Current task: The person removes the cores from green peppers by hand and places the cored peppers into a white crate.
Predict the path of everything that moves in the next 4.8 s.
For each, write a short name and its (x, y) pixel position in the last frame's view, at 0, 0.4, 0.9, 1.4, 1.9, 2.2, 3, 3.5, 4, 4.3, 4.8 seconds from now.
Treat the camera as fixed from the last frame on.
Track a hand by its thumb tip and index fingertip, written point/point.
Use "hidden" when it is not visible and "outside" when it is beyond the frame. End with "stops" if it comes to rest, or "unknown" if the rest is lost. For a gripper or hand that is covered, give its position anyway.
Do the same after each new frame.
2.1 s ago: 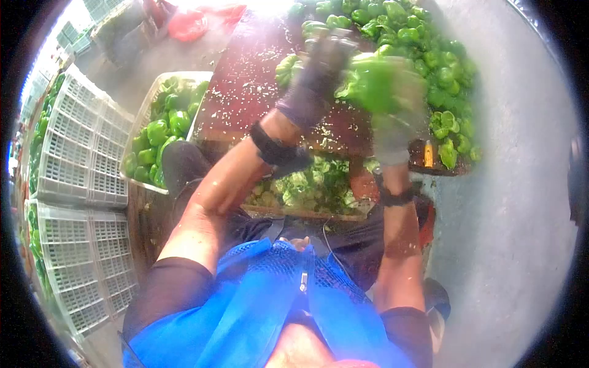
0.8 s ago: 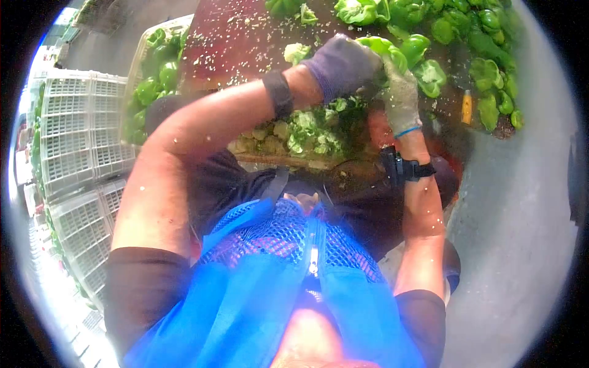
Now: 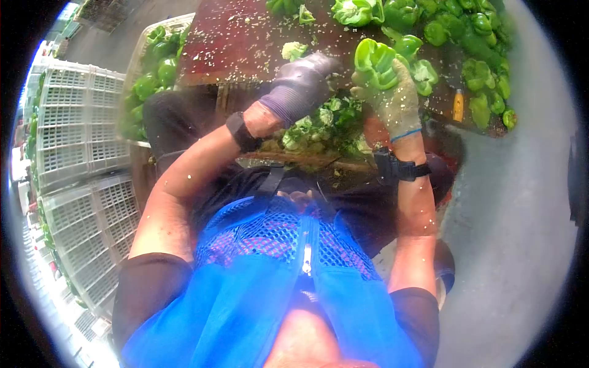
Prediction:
stack of green pepper pieces: (376, 63) (376, 57) (452, 56) (427, 58) (418, 57) (421, 60) (369, 48) (384, 51) (413, 36) (402, 34) (396, 46)
large green pepper half: (357, 11) (357, 11) (357, 11) (357, 11) (357, 11) (358, 17) (359, 31) (330, 8) (369, 52) (331, 29) (303, 38)
left hand: (337, 82)/(336, 71) (364, 80)/(364, 75) (329, 47)/(346, 58) (325, 17)/(333, 8) outside (373, 3)/(368, 1) (356, 20)/(366, 28) (346, 6)/outside (373, 35)/(375, 30) (337, 15)/(353, 6) (300, 25)/(310, 23)
right hand: (394, 61)/(375, 56) (394, 57)/(374, 49) (415, 54)/(408, 41) (427, 58)/(420, 54) (419, 60)/(405, 55) (420, 61)/(408, 55) (374, 48)/(374, 37) (386, 54)/(390, 38) (411, 41)/(416, 34) (386, 42)/(398, 31) (405, 46)/(391, 31)

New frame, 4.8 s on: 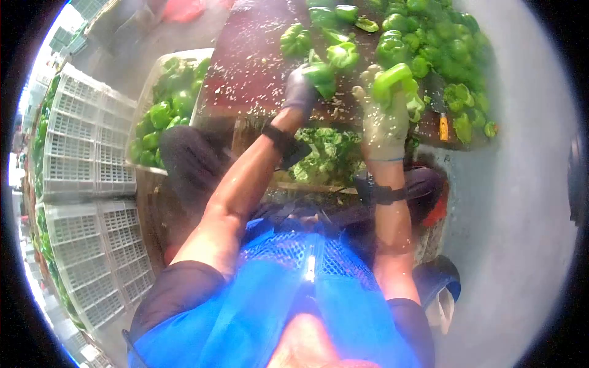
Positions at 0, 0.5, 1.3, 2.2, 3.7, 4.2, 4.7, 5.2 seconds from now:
stack of green pepper pieces: (394, 84) (338, 109) (362, 100) (390, 92) hidden hidden hidden (327, 94)
large green pepper half: (319, 79) hidden hidden hidden hidden hidden hidden (301, 103)
left hand: (319, 68)/(326, 66) (336, 95)/(329, 98) (340, 108)/(340, 105) (356, 85)/(357, 69) unknown
right hand: (400, 83)/(390, 73) (337, 109)/(337, 99) (360, 106)/(364, 91) (391, 90)/(391, 84) unknown

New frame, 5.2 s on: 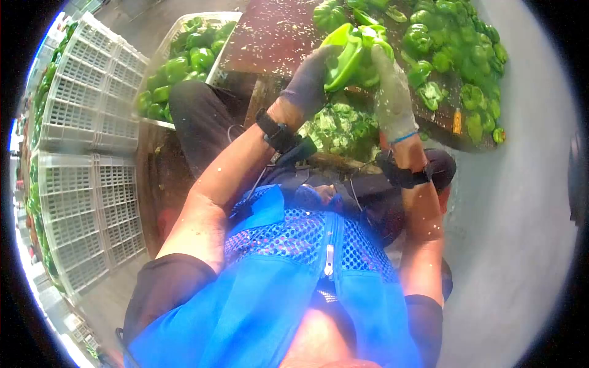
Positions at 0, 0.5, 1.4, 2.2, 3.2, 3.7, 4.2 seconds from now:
stack of green pepper pieces: (368, 55) (358, 69) (319, 81) (374, 81) (328, 90) (322, 85) (345, 65)
large green pepper half: (342, 57) (352, 75) (302, 91) (320, 87) (322, 97) (316, 88) (343, 69)
left hand: (338, 57)/(351, 47) (338, 63)/(347, 61) (294, 77)/(312, 78) (302, 70)/(319, 76) (291, 67)/(320, 81) (285, 56)/(311, 58) (316, 64)/(312, 46)
right hand: (378, 55)/(370, 42) (392, 57)/(366, 51) (334, 62)/(330, 52) (388, 73)/(375, 66) (347, 72)/(339, 65) (328, 93)/(326, 77) (354, 65)/(344, 55)

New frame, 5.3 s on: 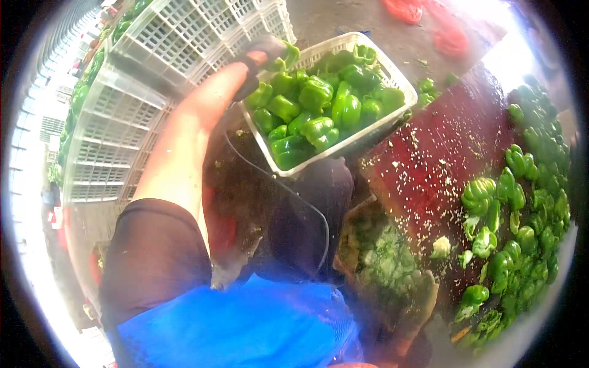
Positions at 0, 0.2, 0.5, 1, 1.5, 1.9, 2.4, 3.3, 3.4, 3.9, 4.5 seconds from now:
stack of green pepper pieces: (283, 57) (306, 55) hidden hidden hidden hidden hidden hidden hidden hidden hidden
opened green bell pepper: (484, 242) (484, 242) (484, 242) (484, 242) (486, 247) (488, 238) (476, 289) (462, 265) (462, 266) (466, 278) (509, 351)
left hand: (284, 57)/(277, 49) (307, 50)/(300, 41) (338, 71)/(337, 65) (406, 90)/(406, 90) (482, 248)/(488, 247) (487, 243)/(491, 237) (469, 301)/(479, 298) (469, 256)/(469, 251) (468, 252)/(468, 248) (477, 251)/(479, 245) (486, 253)/(489, 246)
right hand: (435, 280)/(427, 271) (436, 271)/(427, 263) (439, 280)/(429, 270) (442, 298)/(438, 289) (472, 301)/(470, 290) (480, 305)/(480, 294) (491, 303)/(493, 287) (485, 278)/(477, 266) (484, 279)/(477, 268) (484, 289)/(484, 276) unknown

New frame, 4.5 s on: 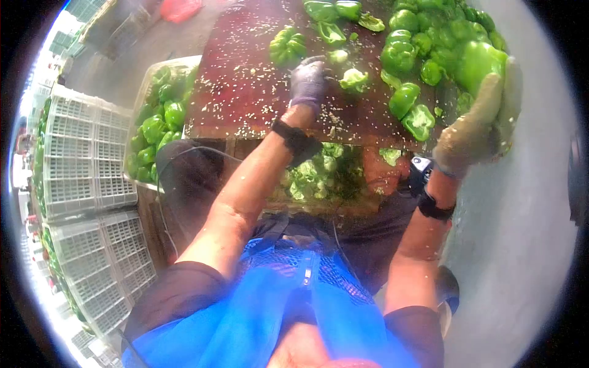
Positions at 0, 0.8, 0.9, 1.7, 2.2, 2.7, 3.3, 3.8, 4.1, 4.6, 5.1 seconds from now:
opened green bell pepper: (480, 67) (365, 106) (352, 113) (261, 144) (288, 148) (313, 133) hidden hidden hidden hidden hidden
green pepper half: (330, 33) (330, 33) (330, 33) (330, 33) (330, 33) (330, 33) (330, 33) (330, 33) (330, 33) (339, 34) (348, 61)
left hand: (324, 62)/(327, 56) (313, 100)/(304, 71) (323, 123)/(309, 72) (233, 131)/(275, 128) (268, 152)/(290, 111) (343, 157)/(319, 106) (117, 116)/(109, 108) (144, 100)/(138, 101) (164, 41)/(166, 39) (342, 40)/(339, 37) (326, 48)/(324, 41)
right hand: (465, 60)/(479, 47) (368, 106)/(374, 89) (368, 103)/(359, 90) (353, 114)/(347, 93) (372, 129)/(366, 116) (373, 112)/(376, 98) (341, 125)/(332, 125) (322, 123)/(316, 122) (332, 106)/(324, 105) (372, 104)/(363, 100) (387, 108)/(375, 104)

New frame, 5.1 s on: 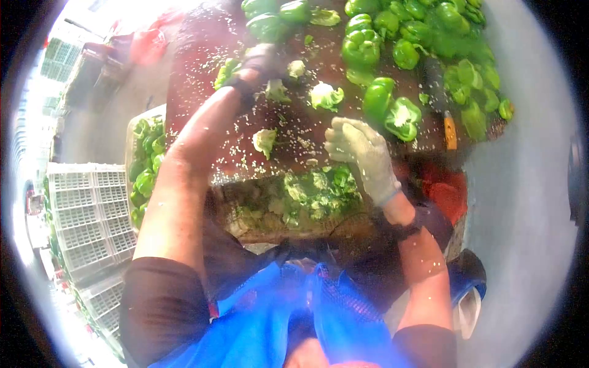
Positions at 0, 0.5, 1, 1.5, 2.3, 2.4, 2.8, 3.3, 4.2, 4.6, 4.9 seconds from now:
green pepper half: (300, 76) (316, 140) (293, 161) (306, 138) (296, 172) (289, 183) (263, 200) (127, 225) (136, 198) (140, 209) (140, 205)
small pale pepper core: hidden hidden hidden (264, 143) hidden hidden hidden (267, 161) stops
left hand: (280, 64)/(276, 57) (290, 152)/(306, 121) (254, 159)/(267, 151) (242, 145)/(239, 133) (279, 187)/(275, 145) (279, 197)/(280, 153) (260, 235)/(250, 185) (131, 227)/(127, 223) (137, 199)/(126, 195) (129, 205)/(128, 202) (145, 207)/(141, 206)
right hand: (349, 126)/(337, 123) (346, 134)/(312, 137) (321, 156)/(291, 166) (326, 143)/(310, 135) (304, 173)/(290, 166) (293, 181)/(279, 177) (230, 226)/(232, 197) (271, 200)/(267, 197) (262, 200)/(263, 192) (274, 190)/(273, 194) (253, 197)/(257, 196)

